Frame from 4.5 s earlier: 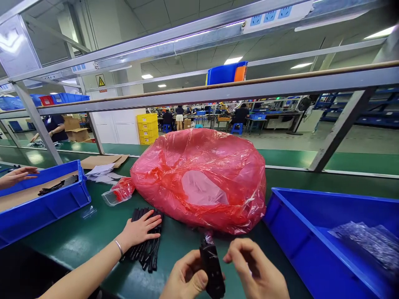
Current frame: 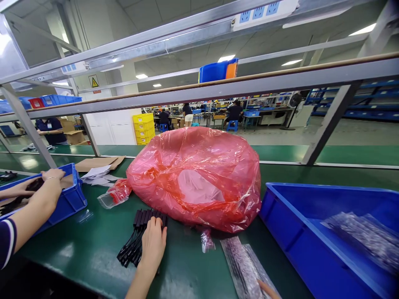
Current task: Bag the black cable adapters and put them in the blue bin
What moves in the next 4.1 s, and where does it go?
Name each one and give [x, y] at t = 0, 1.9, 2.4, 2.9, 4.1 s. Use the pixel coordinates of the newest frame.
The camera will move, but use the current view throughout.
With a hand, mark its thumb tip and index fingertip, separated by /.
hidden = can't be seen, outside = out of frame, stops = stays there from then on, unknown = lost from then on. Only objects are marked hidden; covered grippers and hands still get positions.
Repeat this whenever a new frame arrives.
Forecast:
black cable adapter: hidden [215, 270] [211, 267] [189, 257] hidden
left hand: [161, 226]/[163, 227] [209, 269]/[220, 251] [206, 272]/[216, 252] [183, 253]/[189, 238] [203, 183]/[204, 186]

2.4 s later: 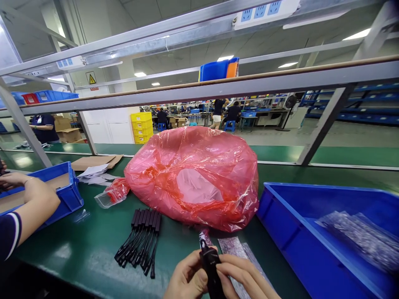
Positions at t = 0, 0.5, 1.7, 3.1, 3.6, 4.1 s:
black cable adapter: [211, 267] [188, 257] hidden [205, 289] [223, 282] [234, 289]
bubble wrap bag: hidden hidden hidden [176, 259] [196, 251] [238, 260]
left hand: [206, 273]/[215, 252] [183, 254]/[189, 238] [202, 183]/[203, 185] [195, 278]/[196, 280] [210, 275]/[218, 275] [243, 293]/[250, 292]

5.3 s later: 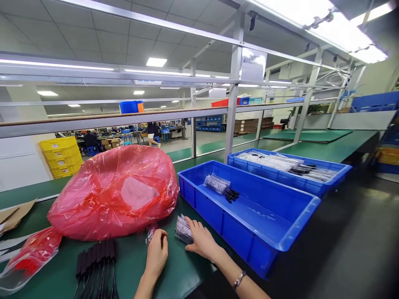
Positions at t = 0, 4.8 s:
left hand: [166, 237]/[168, 237] [173, 245]/[171, 229]
right hand: [185, 237]/[185, 223] [188, 220]/[188, 230]

